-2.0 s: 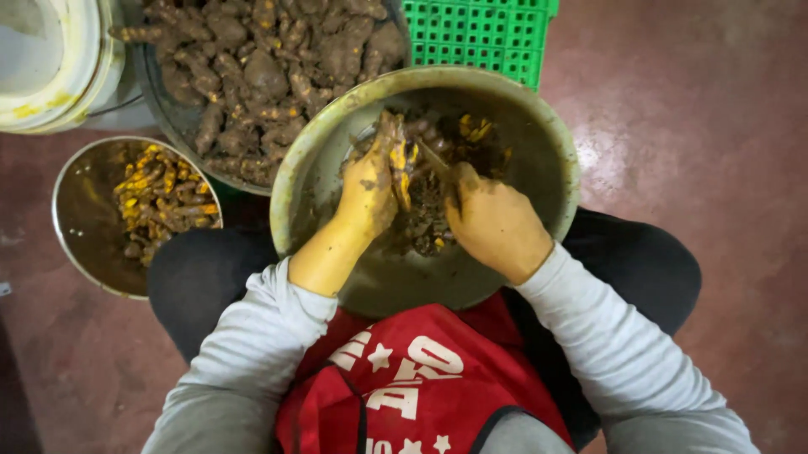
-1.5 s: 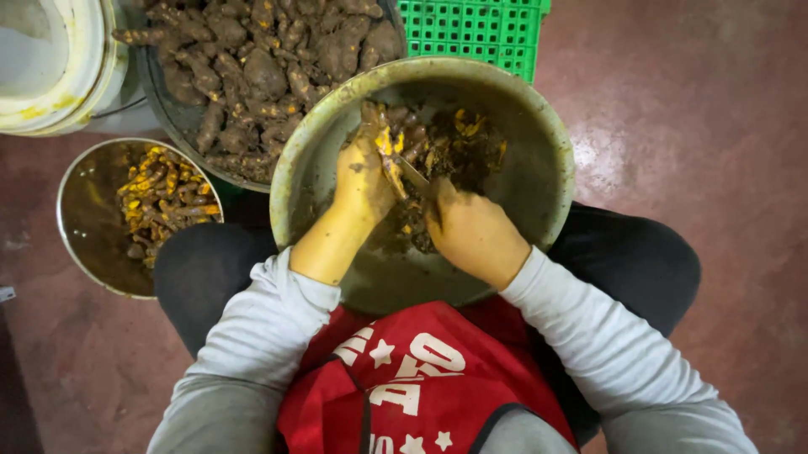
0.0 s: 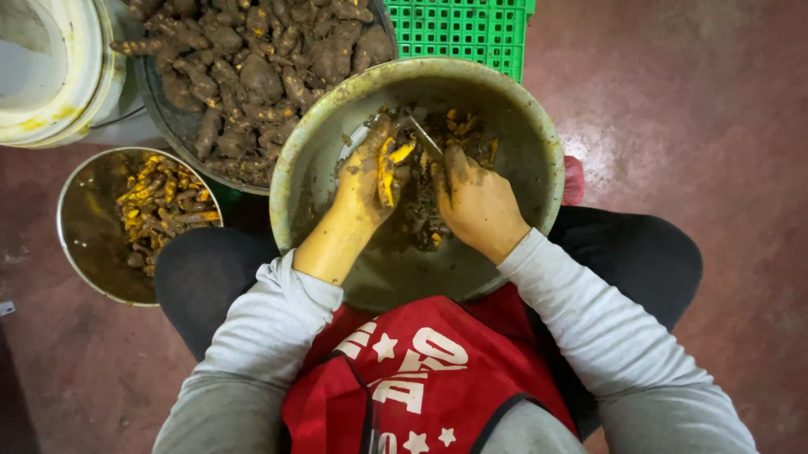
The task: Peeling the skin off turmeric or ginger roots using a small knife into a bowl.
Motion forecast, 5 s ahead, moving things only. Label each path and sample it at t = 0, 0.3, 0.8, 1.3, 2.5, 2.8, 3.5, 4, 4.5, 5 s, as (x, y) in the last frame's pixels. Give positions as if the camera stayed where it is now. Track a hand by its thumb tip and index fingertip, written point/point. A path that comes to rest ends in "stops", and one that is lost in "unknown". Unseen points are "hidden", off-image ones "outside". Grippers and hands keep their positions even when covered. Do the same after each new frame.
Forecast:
small knife: (431, 141) (433, 142) (409, 169) (407, 176) (452, 138) (464, 137) (442, 133) (434, 141) (421, 149) (430, 165)
branched turmeric root: (390, 166) (396, 168) (388, 174) (386, 166) (415, 187) (409, 184) (395, 153) (391, 163) (399, 169) (398, 166)
left hand: (391, 121)/(393, 134) (397, 127)/(403, 128) (394, 131)/(407, 128) (386, 118)/(400, 118) (412, 157)/(424, 163) (418, 161)/(424, 175) (360, 124)/(407, 127) (371, 131)/(412, 125) (371, 148)/(384, 154) (372, 113)/(425, 125)
right hand: (437, 172)/(449, 164) (437, 172)/(451, 166) (420, 199)/(426, 187) (413, 198)/(419, 188) (416, 182)/(451, 153) (433, 180)/(464, 152) (433, 148)/(444, 144) (418, 172)/(454, 143) (421, 177)/(443, 166) (415, 182)/(447, 173)

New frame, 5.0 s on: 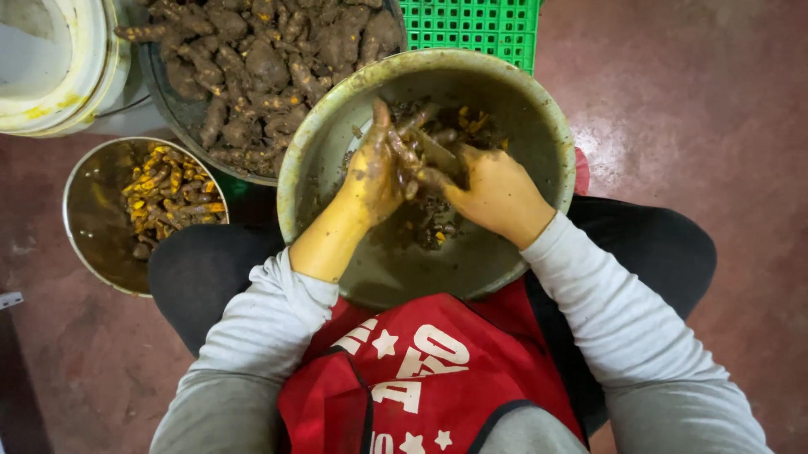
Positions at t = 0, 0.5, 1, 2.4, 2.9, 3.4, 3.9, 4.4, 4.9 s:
small knife: (438, 155) (419, 156) (421, 157) (433, 156) (450, 115) (421, 162) (442, 125) (446, 122) (441, 145)
branched turmeric root: (405, 156) (402, 176) (396, 178) (418, 172) (419, 168) (400, 180) (397, 178) (406, 166) (411, 177)
left hand: (380, 100)/(434, 114) (390, 101)/(451, 125) (392, 108)/(449, 127) (420, 116)/(440, 134) (414, 149)/(429, 176) (363, 114)/(452, 135) (404, 137)/(401, 153) (398, 122)/(409, 134) (383, 119)/(409, 133)
right hand: (423, 172)/(456, 164) (414, 193)/(441, 161) (430, 176)/(449, 167) (434, 171)/(443, 168) (453, 134)/(468, 142) (437, 169)/(442, 149) (446, 142)/(456, 142) (448, 138)/(460, 139) (438, 156)/(455, 152)

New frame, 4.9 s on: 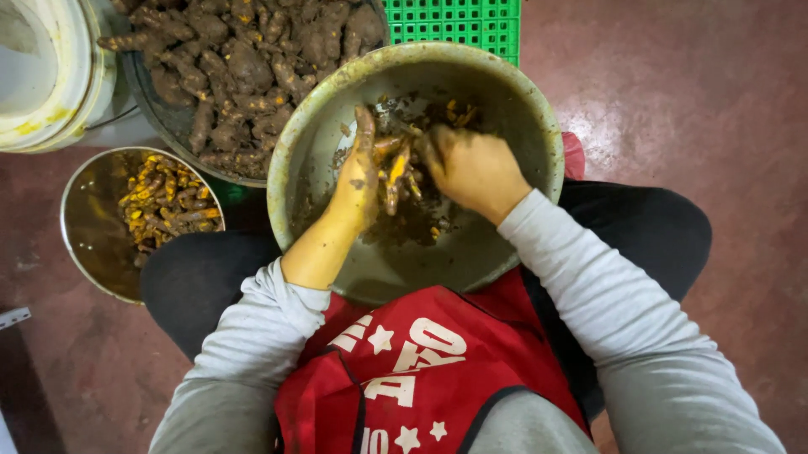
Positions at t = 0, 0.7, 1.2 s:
small knife: (427, 139) (405, 142) (418, 138)
left hand: (364, 114)/(394, 128) (398, 139)/(401, 143) (396, 137)/(397, 137)

